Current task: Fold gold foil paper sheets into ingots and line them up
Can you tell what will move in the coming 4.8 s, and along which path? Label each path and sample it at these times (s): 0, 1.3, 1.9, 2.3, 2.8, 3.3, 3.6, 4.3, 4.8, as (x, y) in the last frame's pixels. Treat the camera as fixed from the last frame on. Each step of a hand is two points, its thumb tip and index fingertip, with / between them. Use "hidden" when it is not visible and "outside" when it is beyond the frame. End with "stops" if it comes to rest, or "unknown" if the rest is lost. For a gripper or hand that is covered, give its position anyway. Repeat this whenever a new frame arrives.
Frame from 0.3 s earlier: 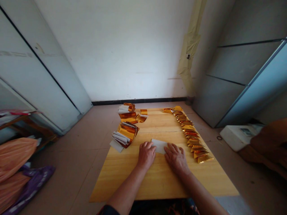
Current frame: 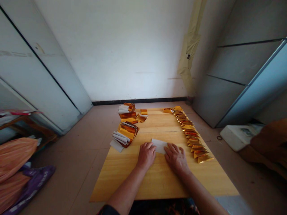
left hand: (154, 151)/(157, 148) (152, 151)/(157, 145) (153, 149)/(156, 144) (153, 150)/(156, 143) (152, 149)/(152, 143) (150, 152)/(155, 147) (150, 152)/(155, 150) (150, 159)/(156, 153) (152, 161)/(157, 152)
right hand: (167, 153)/(164, 148) (167, 152)/(165, 146) (166, 148)/(165, 150) (165, 151)/(164, 149) (165, 149)/(164, 147) (166, 149)/(162, 150) (166, 151)/(163, 151) (167, 153)/(162, 150) (165, 155)/(156, 150)

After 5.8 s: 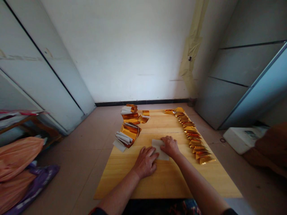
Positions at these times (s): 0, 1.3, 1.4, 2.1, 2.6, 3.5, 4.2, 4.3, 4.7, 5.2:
left hand: (155, 164)/(160, 155) (155, 164)/(158, 155) (156, 164)/(159, 154) (156, 163)/(160, 154) (157, 160)/(159, 154) (159, 157)/(160, 155) (158, 158)/(161, 156) (158, 159)/(161, 156) (160, 162)/(162, 156) (159, 161)/(161, 158)
right hand: (163, 146)/(161, 141) (165, 156)/(161, 154) (167, 156)/(163, 154) (166, 160)/(163, 152) (166, 161)/(163, 155) (166, 160)/(164, 156) (167, 154)/(165, 157) (166, 154)/(165, 156) stops

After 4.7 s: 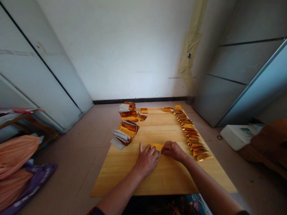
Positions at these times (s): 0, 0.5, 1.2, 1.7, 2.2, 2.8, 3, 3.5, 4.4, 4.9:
left hand: (157, 159)/(160, 154) (156, 158)/(159, 155) (157, 159)/(161, 154) (159, 158)/(160, 154) (153, 150)/(156, 149) (154, 154)/(156, 152) (154, 155)/(156, 152) (155, 154)/(156, 152) (155, 150)/(156, 151) (152, 154)/(155, 154)
right hand: (164, 151)/(162, 153) (164, 151)/(162, 152) (165, 151)/(162, 151) (166, 147)/(162, 147) (159, 154)/(158, 155) (159, 154)/(157, 154) (159, 153)/(157, 153) (159, 155)/(156, 152) (159, 152)/(156, 151) (158, 149)/(157, 151)

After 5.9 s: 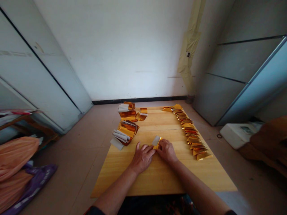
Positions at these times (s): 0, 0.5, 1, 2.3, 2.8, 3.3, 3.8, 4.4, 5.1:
left hand: (151, 155)/(157, 151) (152, 154)/(156, 152) (157, 151)/(157, 151) (155, 151)/(155, 150) (154, 152)/(156, 149) (154, 156)/(156, 153) (153, 156)/(156, 153) (154, 159)/(158, 153) (150, 150)/(153, 146)
right hand: (160, 148)/(160, 150) (161, 147)/(159, 149) (163, 146)/(159, 147) (160, 153)/(161, 155) (162, 151)/(160, 152) (161, 148)/(161, 150) (161, 147)/(162, 149) (162, 148)/(162, 147) (159, 156)/(158, 158)

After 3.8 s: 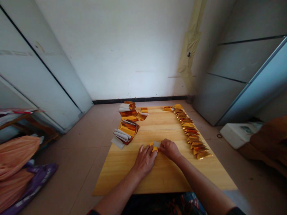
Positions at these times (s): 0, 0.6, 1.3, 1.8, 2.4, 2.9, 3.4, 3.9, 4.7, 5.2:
left hand: (153, 156)/(157, 152) (155, 158)/(158, 152) (151, 149)/(154, 146) (149, 150)/(152, 151) (152, 154)/(154, 144) (151, 154)/(154, 144) (150, 154)/(151, 153) (151, 154)/(151, 153) (151, 154)/(151, 153) (155, 151)/(155, 148)
right hand: (161, 146)/(162, 148) (163, 147)/(162, 146) (159, 155)/(158, 157) (156, 156)/(155, 156) (155, 153)/(152, 155) (153, 150)/(153, 152) (151, 150)/(154, 151) (155, 149)/(154, 149) (160, 150)/(156, 147) (159, 152)/(156, 153)

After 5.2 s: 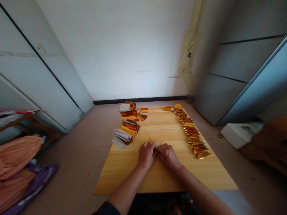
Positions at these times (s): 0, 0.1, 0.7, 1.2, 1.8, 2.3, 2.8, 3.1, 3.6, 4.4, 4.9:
left hand: (155, 151)/(156, 148) (155, 152)/(156, 148) (155, 148)/(157, 145) (154, 148)/(157, 143) (149, 143)/(154, 136) (152, 142)/(155, 143) (152, 143)/(154, 144) (153, 145)/(155, 147) (153, 144)/(154, 144) stops
right hand: (160, 152)/(157, 153) (161, 151)/(159, 153) (161, 150)/(162, 148) (162, 146)/(162, 148) (165, 143)/(163, 143) (163, 143)/(163, 144) (164, 144)/(163, 145) (168, 141)/(165, 142) (162, 141)/(160, 142) (160, 144)/(160, 141) (169, 142)/(166, 142)

